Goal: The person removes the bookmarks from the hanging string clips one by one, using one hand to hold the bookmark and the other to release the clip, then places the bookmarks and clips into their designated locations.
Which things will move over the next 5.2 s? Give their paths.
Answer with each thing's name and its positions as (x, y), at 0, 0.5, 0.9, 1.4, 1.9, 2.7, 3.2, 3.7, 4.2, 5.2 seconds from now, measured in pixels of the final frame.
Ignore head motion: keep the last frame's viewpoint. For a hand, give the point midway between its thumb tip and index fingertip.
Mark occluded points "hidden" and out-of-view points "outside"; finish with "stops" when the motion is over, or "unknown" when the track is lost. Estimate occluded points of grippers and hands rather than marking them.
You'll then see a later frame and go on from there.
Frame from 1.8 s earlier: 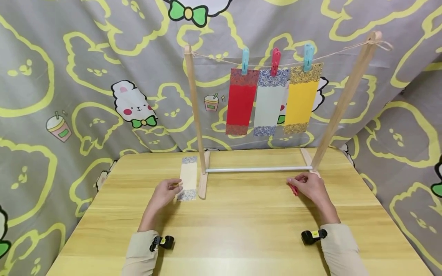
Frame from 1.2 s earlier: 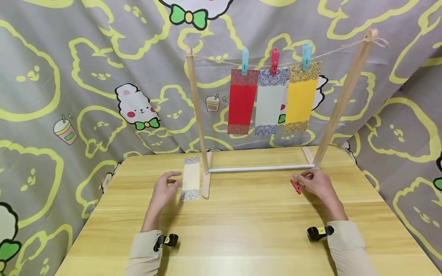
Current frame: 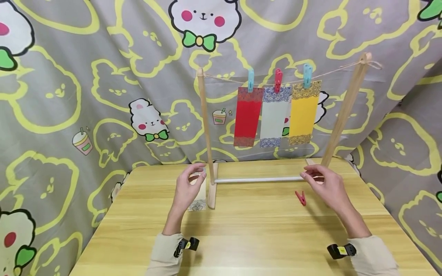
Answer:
left hand: (205, 170) (209, 167) (215, 163) (215, 158) (219, 155) (224, 150) (230, 147) (234, 144) (240, 143) (234, 143)
right hand: (305, 173) (302, 167) (301, 164) (297, 158) (290, 152) (281, 145) (278, 137) (275, 133) (272, 129) (264, 113)

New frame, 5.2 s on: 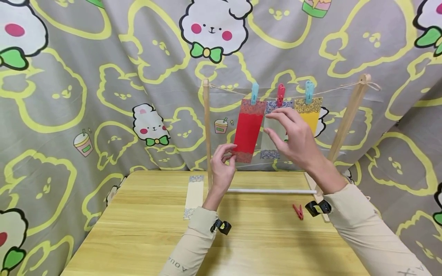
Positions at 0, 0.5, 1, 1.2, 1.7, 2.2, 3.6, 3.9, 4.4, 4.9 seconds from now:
red bookmark with patterned ends: (249, 131) (248, 132) (248, 132) (249, 133) (249, 132) (248, 133) (247, 134) (245, 134) (238, 134) (233, 136)
light blue clothespin: (254, 94) (254, 94) (254, 94) (254, 94) (254, 94) (254, 94) (255, 95) (257, 90) (261, 83) (267, 86)
left hand: (236, 152) (235, 152) (235, 153) (235, 152) (236, 153) (236, 153) (234, 153) (233, 154) (227, 155) (222, 157)
right hand: (267, 124) (266, 109) (260, 99) (261, 96) (259, 90) (255, 88) (255, 84) (259, 77) (265, 71) (272, 75)

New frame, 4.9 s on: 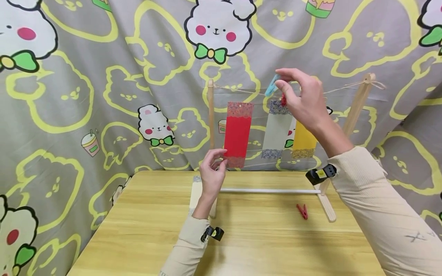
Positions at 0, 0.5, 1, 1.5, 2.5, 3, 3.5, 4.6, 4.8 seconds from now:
red bookmark with patterned ends: (238, 136) (236, 137) (236, 137) (234, 141) (227, 148) (222, 153) (209, 153) (190, 153) (187, 153)
light blue clothespin: (271, 86) (278, 95) (287, 107) (292, 114) (295, 135) (299, 146) (305, 154) (313, 163) (314, 163)
left hand: (226, 157) (225, 158) (226, 159) (224, 163) (217, 172) (213, 176) (203, 176) (183, 175) (180, 174)
right hand: (276, 75) (285, 85) (294, 98) (300, 107) (304, 128) (309, 141) (316, 150) (324, 161) (326, 161)

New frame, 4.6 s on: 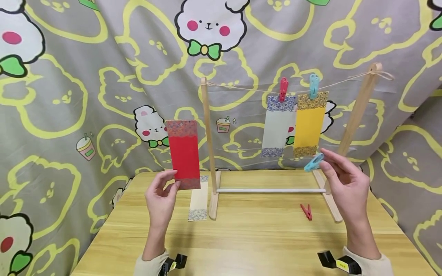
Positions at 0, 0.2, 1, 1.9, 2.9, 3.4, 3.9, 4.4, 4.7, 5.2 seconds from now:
red bookmark with patterned ends: (184, 155) (181, 155) (187, 157) (187, 161) (183, 164) (180, 165) (179, 168) (179, 170) (179, 172) (179, 175)
light blue clothespin: (314, 163) (315, 163) (314, 167) (303, 169) (298, 174) (297, 176) (294, 180) (291, 185) (290, 187) (289, 191)
left hand: (177, 178) (174, 177) (179, 177) (180, 180) (174, 181) (172, 182) (172, 184) (172, 186) stops
right hand: (326, 160) (328, 161) (324, 164) (311, 167) (306, 170) (303, 172) (299, 175) (296, 179) (294, 181) (293, 184)

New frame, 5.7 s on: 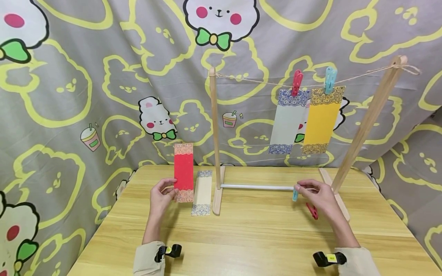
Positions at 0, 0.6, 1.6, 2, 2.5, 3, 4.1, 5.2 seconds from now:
red bookmark with patterned ends: (184, 172) (184, 176) (184, 183) (183, 184) (182, 187) (182, 190) (183, 195) (181, 195)
light blue clothespin: (295, 194) (293, 199) (287, 206) (287, 208) stops
left hand: (176, 187) (176, 189) (174, 195) (174, 196) (173, 198) (173, 201) (174, 202) (184, 190)
right hand: (299, 186) (295, 191) (288, 200) (287, 202) (287, 202) (287, 203) (289, 200) (300, 184)

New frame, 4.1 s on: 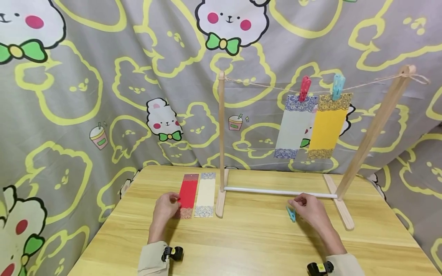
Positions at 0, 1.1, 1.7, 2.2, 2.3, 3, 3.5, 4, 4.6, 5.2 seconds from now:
left hand: (178, 203) (189, 191) (208, 188) (217, 183) (218, 182) (232, 175) (239, 169) (245, 165) (257, 159) (268, 155)
right hand: (293, 204) (305, 189) (306, 189) (307, 186) (308, 184) (312, 176) (317, 170) (318, 162) (320, 144) (322, 130)

